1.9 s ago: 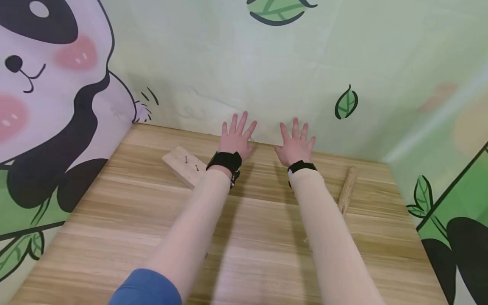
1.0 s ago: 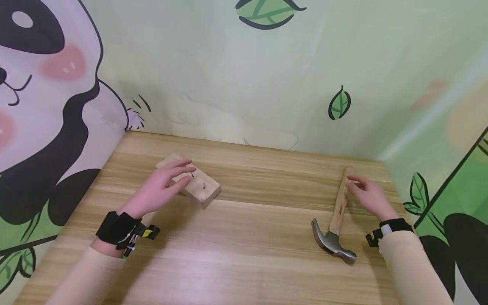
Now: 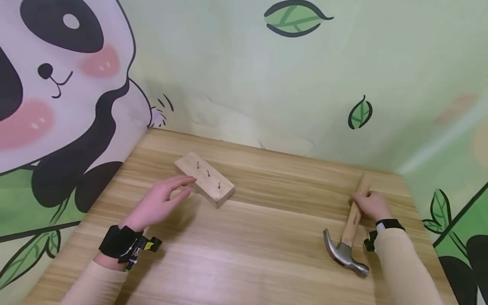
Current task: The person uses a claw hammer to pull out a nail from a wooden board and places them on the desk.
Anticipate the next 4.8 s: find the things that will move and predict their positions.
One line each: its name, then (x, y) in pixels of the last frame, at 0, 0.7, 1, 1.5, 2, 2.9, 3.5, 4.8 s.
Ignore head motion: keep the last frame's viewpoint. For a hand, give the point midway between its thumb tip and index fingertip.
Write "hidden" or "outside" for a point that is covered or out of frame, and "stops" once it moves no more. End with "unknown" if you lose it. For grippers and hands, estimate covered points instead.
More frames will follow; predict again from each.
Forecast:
claw hammer with wooden handle: (352, 225) (356, 225) hidden (308, 188) (306, 184) (307, 184) (299, 185) (275, 183)
small wooden board: (205, 180) (205, 180) (205, 180) (205, 180) (206, 178) (207, 178) (215, 183) (253, 200)
thin metal nail: (208, 174) (208, 174) (208, 174) (208, 174) (208, 174) (208, 173) (217, 178) (256, 195)
thin metal nail: (197, 165) (197, 165) (197, 165) (197, 165) (197, 165) (198, 164) (207, 169) hidden
left hand: (195, 183) (194, 182) (192, 180) (187, 154) (190, 144) (198, 151) (207, 154) (247, 167)
right hand: (345, 195) (361, 168) (357, 169) (330, 156) (312, 149) (311, 161) (306, 158) (251, 144)

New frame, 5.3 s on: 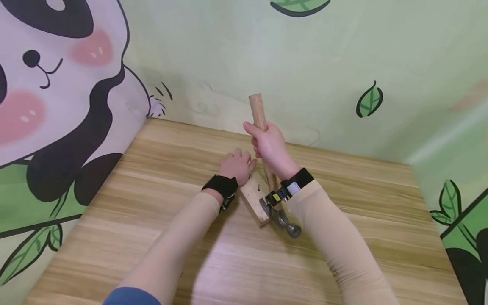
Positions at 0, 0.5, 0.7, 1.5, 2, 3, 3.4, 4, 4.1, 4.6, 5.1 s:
claw hammer with wooden handle: (269, 172) (278, 176) (285, 179) (312, 196) (331, 216) (334, 207) (330, 209) (323, 210) (323, 210) (319, 210) (318, 212)
thin metal nail: hidden hidden hidden (268, 207) (268, 207) (261, 204) (259, 207) (227, 191) (205, 187) (163, 179) (163, 179)
left hand: (248, 160) (248, 159) (248, 160) (248, 160) (249, 159) (258, 201) (255, 204) (222, 188) (204, 186) (167, 179) (167, 180)
right hand: (245, 130) (259, 133) (267, 136) (312, 163) (344, 201) (353, 192) (352, 195) (336, 197) (334, 197) (328, 197) (328, 197)

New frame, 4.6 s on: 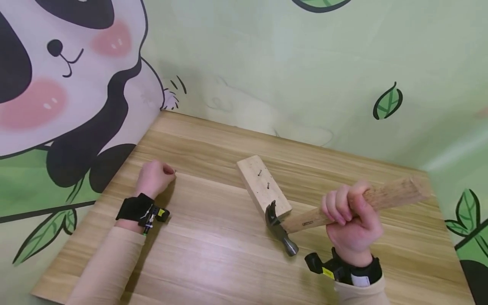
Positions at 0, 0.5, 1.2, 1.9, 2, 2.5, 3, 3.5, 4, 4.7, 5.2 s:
claw hammer with wooden handle: (332, 212) (332, 213) (321, 197) (279, 159) (278, 158) (269, 151) (280, 154) (297, 158) (325, 176) (340, 186) (345, 188)
left hand: (178, 173) (177, 174) (183, 165) (257, 155) (259, 156) (259, 159) (260, 159) (259, 159) (260, 158) (256, 153) (256, 161)
right hand: (343, 199) (343, 199) (326, 169) (259, 120) (257, 119) (248, 115) (261, 115) (288, 124) (333, 147) (350, 166) (366, 168)

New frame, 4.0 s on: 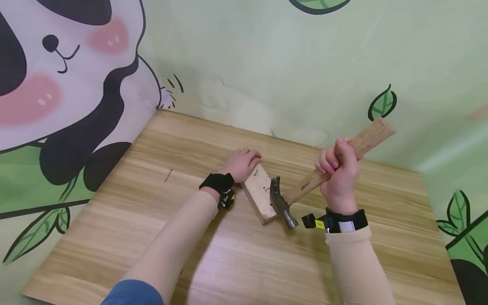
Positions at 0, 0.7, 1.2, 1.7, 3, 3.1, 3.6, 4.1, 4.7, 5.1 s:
claw hammer with wooden handle: (320, 175) (335, 185) (339, 188) (329, 191) (325, 196) (325, 197) (322, 198) (320, 195) stops
thin metal nail: (268, 189) (270, 188) (270, 187) (258, 193) (257, 200) (257, 200) (259, 198) (234, 186) (162, 170) (165, 170)
left hand: (256, 158) (252, 153) (252, 161) (252, 191) (251, 198) (251, 197) (251, 195) (230, 190) (164, 172) (167, 173)
right hand: (328, 147) (344, 166) (360, 168) (351, 170) (349, 173) (348, 173) (341, 175) (335, 169) (331, 172) (330, 173)

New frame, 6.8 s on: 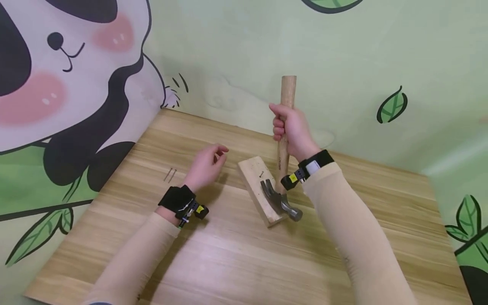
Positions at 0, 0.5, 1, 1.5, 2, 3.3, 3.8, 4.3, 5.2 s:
claw hammer with wooden handle: (284, 154) (270, 149) (269, 147) (271, 145) (281, 149) (312, 183) (323, 195) (326, 195) (329, 197)
thin metal nail: (261, 174) (261, 174) (261, 174) (261, 174) (261, 174) (264, 179) (241, 193) (242, 193) (255, 188)
left hand: (225, 153) (253, 153) (259, 160) (260, 160) (260, 160) (252, 155) (242, 185) (243, 191) (247, 189)
right hand: (269, 113) (253, 109) (252, 105) (257, 105) (270, 113) (321, 161) (348, 179) (353, 179) (348, 182)

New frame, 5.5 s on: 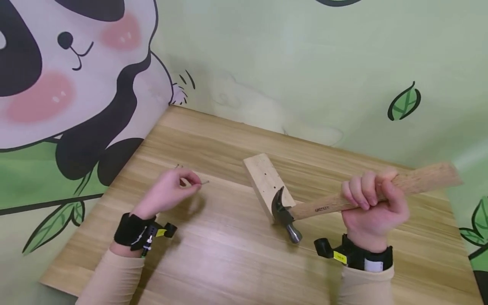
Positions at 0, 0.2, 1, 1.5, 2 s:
claw hammer with wooden handle: (349, 202) (365, 205) (371, 213) (374, 211) (369, 209)
thin metal nail: (204, 183) (173, 174) (170, 165) (168, 165) hidden
left hand: (202, 185) (176, 173) (172, 168) (172, 167) (188, 159)
right hand: (368, 188) (380, 192) (379, 200) (398, 180) (380, 160)

